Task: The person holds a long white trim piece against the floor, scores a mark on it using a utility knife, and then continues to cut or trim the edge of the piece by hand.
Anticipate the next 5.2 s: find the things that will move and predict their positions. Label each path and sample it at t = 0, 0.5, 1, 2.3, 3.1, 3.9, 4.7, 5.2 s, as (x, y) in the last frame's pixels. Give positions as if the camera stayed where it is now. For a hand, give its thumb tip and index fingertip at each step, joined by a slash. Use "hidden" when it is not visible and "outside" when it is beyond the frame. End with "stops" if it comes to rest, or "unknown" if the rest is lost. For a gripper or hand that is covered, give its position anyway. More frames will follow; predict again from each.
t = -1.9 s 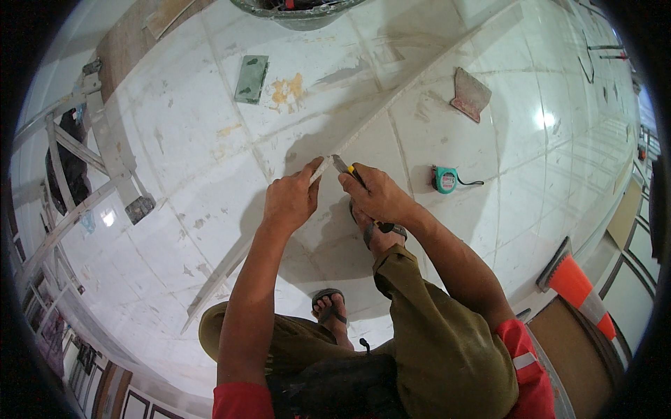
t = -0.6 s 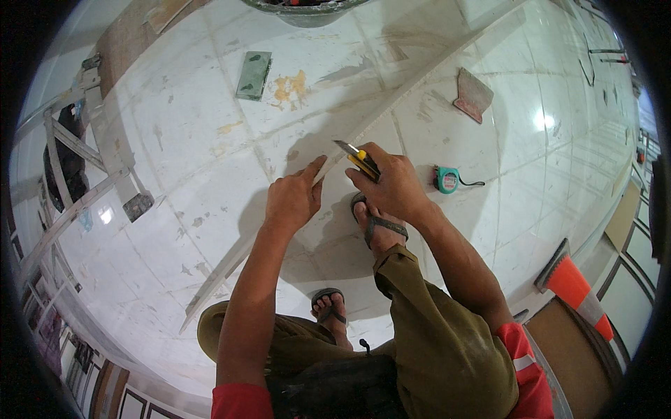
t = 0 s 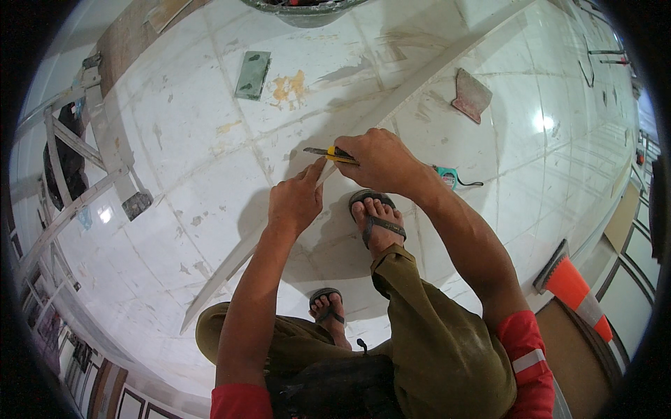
long white trim board: (329, 166) (335, 148) (340, 166) (340, 157) (336, 147) (332, 149) stops
yellow and black utility knife: (342, 156) (386, 123) (362, 174) (363, 181) (360, 173) (355, 174) (356, 176) (350, 177)
left hand: (317, 186)/(320, 159) (318, 189)/(319, 159) (335, 189)/(336, 164) (323, 188)/(327, 163) (314, 178)/(318, 155) stops
right hand: (341, 164)/(347, 156) (359, 132)/(374, 135) (369, 173)/(357, 163) (366, 183)/(352, 167) (353, 177)/(355, 181) (349, 177)/(354, 185) (351, 180)/(350, 168) (343, 184)/(348, 164)

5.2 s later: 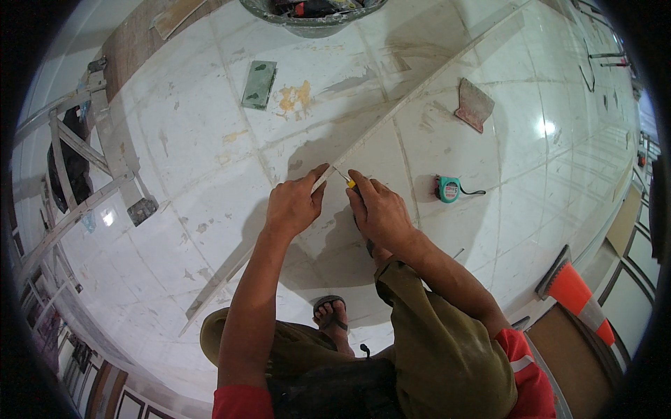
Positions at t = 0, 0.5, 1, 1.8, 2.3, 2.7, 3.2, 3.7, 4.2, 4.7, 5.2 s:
long white trim board: (338, 161) (340, 161) (339, 161) (338, 161) (342, 162) (343, 160) (353, 166) (354, 167) (342, 160) stops
yellow and black utility knife: (355, 188) (360, 187) (359, 187) (381, 180) (363, 172) (374, 163) (416, 191) (402, 195) (369, 187) stops
left hand: (321, 184)/(323, 167) (323, 187)/(325, 167) (322, 189)/(325, 167) (323, 187)/(325, 165) (323, 188)/(325, 166) (323, 188)/(325, 166) (335, 203)/(334, 175) (332, 206)/(333, 174) (323, 195)/(325, 169) stops
right hand: (349, 194)/(353, 175) (356, 195)/(360, 178) (361, 194)/(364, 178) (371, 180)/(379, 171) (342, 172)/(347, 182) (352, 164)/(358, 168) (400, 179)/(400, 189) (399, 191)/(395, 187) (363, 193)/(365, 184) (362, 190)/(365, 185) (361, 187)/(369, 190)

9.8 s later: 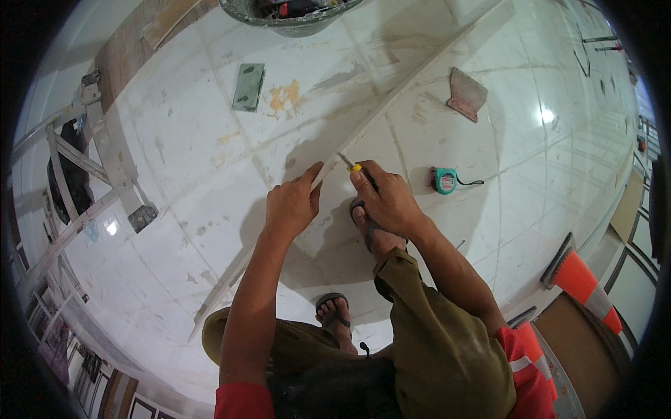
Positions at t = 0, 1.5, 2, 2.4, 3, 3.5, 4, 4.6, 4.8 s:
long white trim board: (335, 157) (356, 158) (348, 164) (346, 157) (352, 159) (351, 159) (348, 160) (336, 156) (334, 154)
yellow and black utility knife: (362, 173) (382, 158) (377, 171) (403, 173) (386, 176) (380, 176) (377, 178) (376, 171) (372, 165)
left hand: (318, 184)/(319, 163) (342, 182)/(343, 160) (337, 193)/(341, 170) (327, 199)/(327, 165) (328, 201)/(326, 170) (327, 203)/(326, 169) (327, 205)/(326, 168) (320, 186)/(316, 167) (317, 181)/(309, 174)
right hand: (353, 178)/(359, 176) (365, 161)/(366, 165) (366, 179)/(368, 181) (389, 169)/(391, 181) (362, 186)/(379, 175) (356, 179)/(375, 177) (356, 184)/(373, 178) (372, 180)/(371, 172) (370, 174)/(366, 168)

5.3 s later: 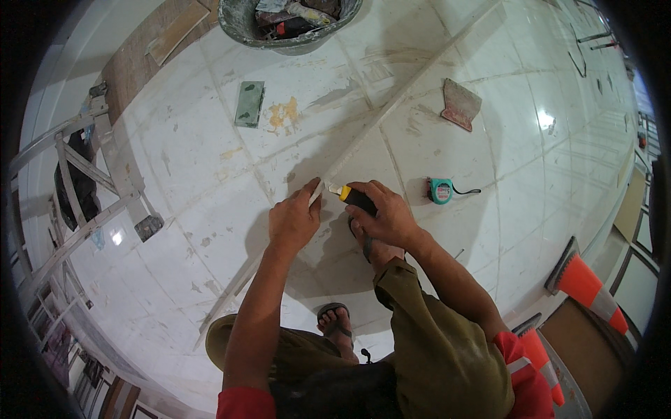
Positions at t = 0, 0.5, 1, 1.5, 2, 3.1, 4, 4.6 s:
long white trim board: (332, 172) (334, 171) (333, 171) (332, 169) (333, 170) (351, 171) (352, 164) (364, 152)
yellow and black utility knife: (355, 198) (356, 195) (357, 190) (393, 167) (356, 186) (405, 177) (413, 181) (445, 197)
left hand: (317, 200)/(316, 180) (319, 198)/(317, 181) (318, 197)/(316, 182) (319, 195)/(315, 181) (317, 198)/(315, 182) (333, 217)/(336, 182) (343, 212)/(334, 170) (328, 182)/(306, 147)
right hand: (352, 209)/(354, 186) (346, 205)/(357, 183) (349, 200)/(358, 177) (384, 174)/(391, 153) (353, 196)/(358, 175) (381, 173)/(386, 172) (399, 168)/(398, 168) (431, 206)/(449, 181)

